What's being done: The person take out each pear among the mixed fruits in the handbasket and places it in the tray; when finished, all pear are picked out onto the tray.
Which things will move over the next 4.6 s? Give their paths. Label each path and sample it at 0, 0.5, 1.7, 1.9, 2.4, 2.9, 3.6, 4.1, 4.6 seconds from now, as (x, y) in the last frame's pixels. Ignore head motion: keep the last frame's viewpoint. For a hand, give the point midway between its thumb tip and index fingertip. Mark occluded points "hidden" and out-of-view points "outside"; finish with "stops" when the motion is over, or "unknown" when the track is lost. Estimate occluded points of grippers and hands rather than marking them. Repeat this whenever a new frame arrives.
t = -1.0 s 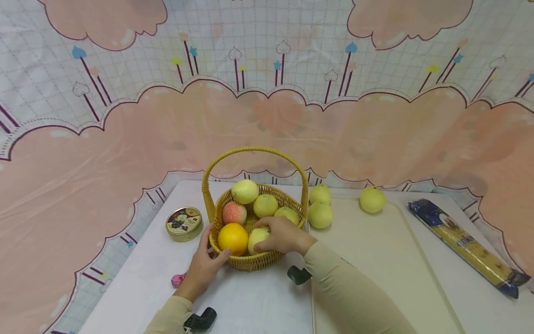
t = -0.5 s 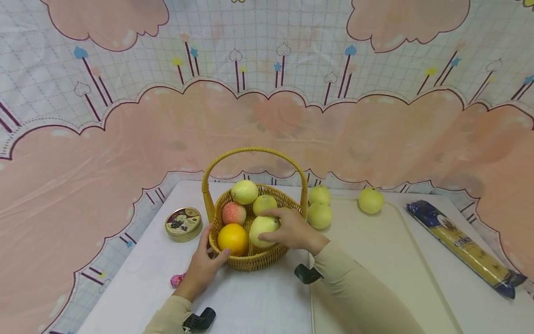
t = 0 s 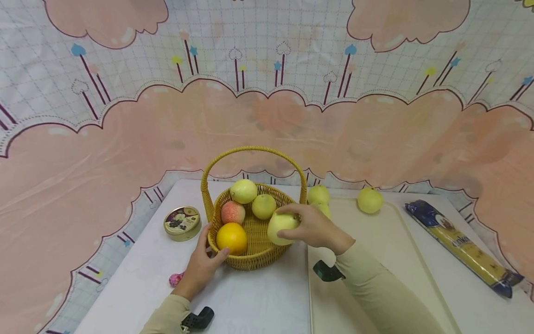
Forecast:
pale yellow-green pear: (282, 228) (287, 228) (281, 229) (280, 229) (287, 231) (313, 227) (354, 221) (365, 221) (373, 222)
right hand: (271, 223) (274, 223) (267, 225) (269, 224) (279, 226) (307, 223) (348, 214) (361, 213) (368, 213)

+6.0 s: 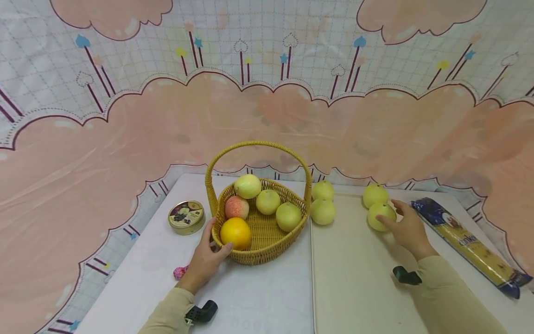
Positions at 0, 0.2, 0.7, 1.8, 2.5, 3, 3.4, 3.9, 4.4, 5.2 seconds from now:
yellow-green pear: (289, 217) (289, 217) (289, 217) (289, 217) (287, 216) (283, 218) (273, 222) (269, 224) stops
right hand: (379, 207) (380, 205) (347, 211) (275, 215) (272, 206) (272, 206) (264, 212) (261, 212) (257, 218) (258, 219)

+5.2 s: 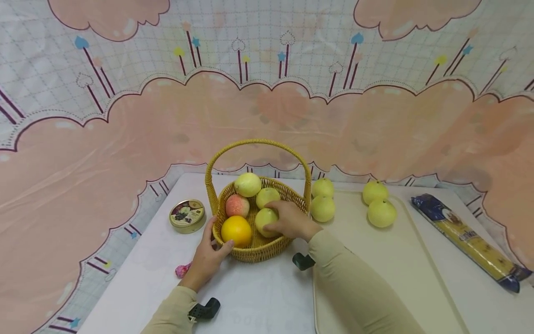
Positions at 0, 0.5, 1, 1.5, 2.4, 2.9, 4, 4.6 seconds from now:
yellow-green pear: (268, 223) (267, 217) (282, 216) (289, 220) (295, 226) (313, 234) (325, 233) (324, 230)
right hand: (258, 216) (259, 211) (274, 210) (280, 216) (288, 225) (306, 231) (318, 230) (318, 227)

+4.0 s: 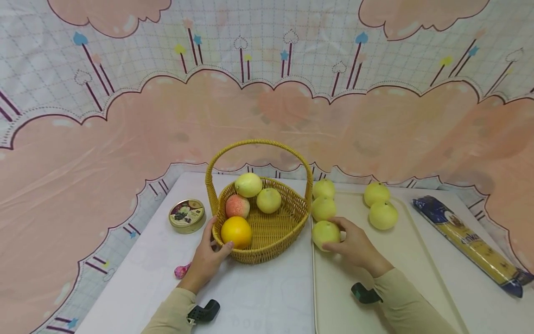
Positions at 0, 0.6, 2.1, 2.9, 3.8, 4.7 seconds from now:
right hand: (320, 232) (319, 229) (319, 227) (326, 217) (284, 213) (263, 199)

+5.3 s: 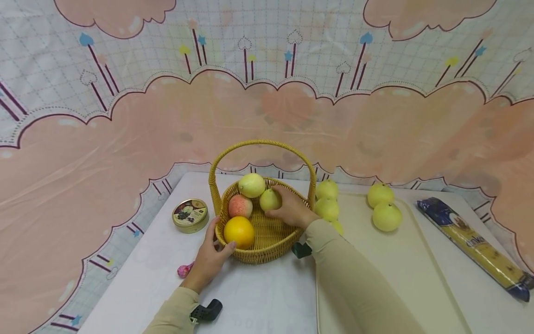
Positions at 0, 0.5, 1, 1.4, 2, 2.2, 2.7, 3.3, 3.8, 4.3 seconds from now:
yellow-green pear: (271, 201) (270, 208) (273, 212) (271, 215) (271, 212) (273, 212) (281, 214) (312, 219) (350, 230) (373, 238)
right hand: (264, 199) (263, 201) (262, 205) (259, 211) (260, 208) (262, 208) (270, 210) (301, 215) (339, 223) (364, 229)

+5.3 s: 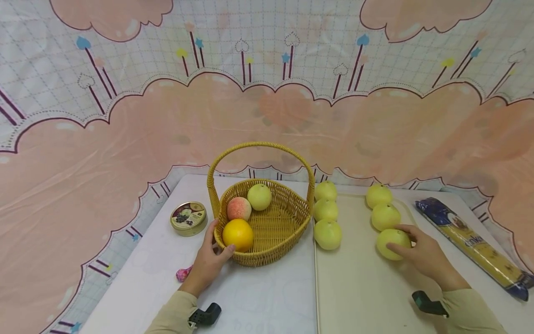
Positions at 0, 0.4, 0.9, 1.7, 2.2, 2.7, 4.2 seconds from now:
right hand: (385, 235) (386, 233) (387, 232) (395, 224) (378, 219) (339, 218) (258, 194)

